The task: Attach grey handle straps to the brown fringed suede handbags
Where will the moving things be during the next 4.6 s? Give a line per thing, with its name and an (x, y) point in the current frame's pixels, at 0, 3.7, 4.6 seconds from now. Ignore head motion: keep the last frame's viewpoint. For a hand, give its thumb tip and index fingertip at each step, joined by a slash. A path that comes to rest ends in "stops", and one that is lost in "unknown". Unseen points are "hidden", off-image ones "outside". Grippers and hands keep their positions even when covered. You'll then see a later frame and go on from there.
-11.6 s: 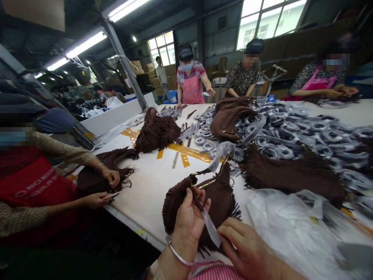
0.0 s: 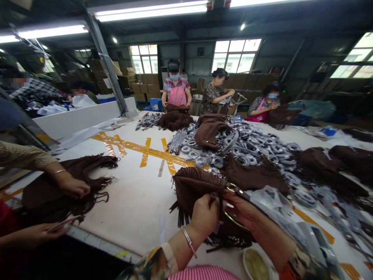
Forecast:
brown fringed suede handbag with grey strap: (213, 204) (222, 209) (224, 202)
small translucent plastic sleeve: (217, 218) (217, 217) (217, 203)
left hand: (217, 202)/(221, 205) (224, 197)/(224, 203) (221, 186)/(220, 188)
right hand: (221, 194)/(222, 192) (223, 198)/(225, 204) (256, 272)/(253, 257)

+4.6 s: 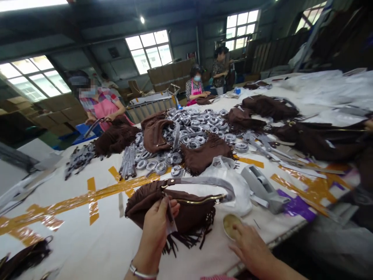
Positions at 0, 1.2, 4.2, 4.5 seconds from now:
brown fringed suede handbag with grey strap: (178, 212) (169, 216) (160, 249) (161, 252)
small translucent plastic sleeve: (171, 219) (188, 228) (165, 265) (162, 262)
left hand: (168, 198)/(170, 199) (167, 202)/(169, 200) (157, 237)/(164, 234) unknown
right hand: (231, 242)/(226, 230) (184, 224)/(189, 230) unknown

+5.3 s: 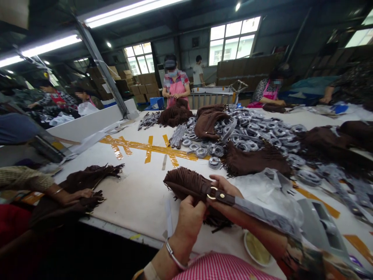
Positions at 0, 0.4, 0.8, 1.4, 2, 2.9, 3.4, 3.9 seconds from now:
brown fringed suede handbag with grey strap: (207, 201) (218, 203) (212, 225) (208, 225) (209, 225) (205, 226) (207, 227) (208, 226)
small translucent plastic sleeve: (205, 191) (205, 187) (201, 200) (201, 202) (202, 204) (201, 205) hidden hidden
left hand: (208, 198)/(208, 200) (208, 184)/(204, 189) (203, 200)/(201, 205) (205, 200)/(201, 205) (202, 204)/(202, 209) (200, 203)/(200, 209) (196, 211)/(202, 213) (195, 215)/(201, 210)

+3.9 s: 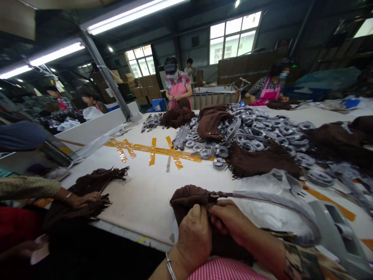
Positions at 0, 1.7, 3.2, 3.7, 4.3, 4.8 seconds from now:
brown fringed suede handbag with grey strap: (216, 232) (210, 219) hidden hidden (216, 213) (212, 216)
small translucent plastic sleeve: hidden hidden hidden hidden (209, 197) (203, 204)
left hand: (202, 220)/(208, 215) (204, 203)/(203, 212) unknown
right hand: (210, 209)/(212, 221) (209, 210)/(203, 209) unknown

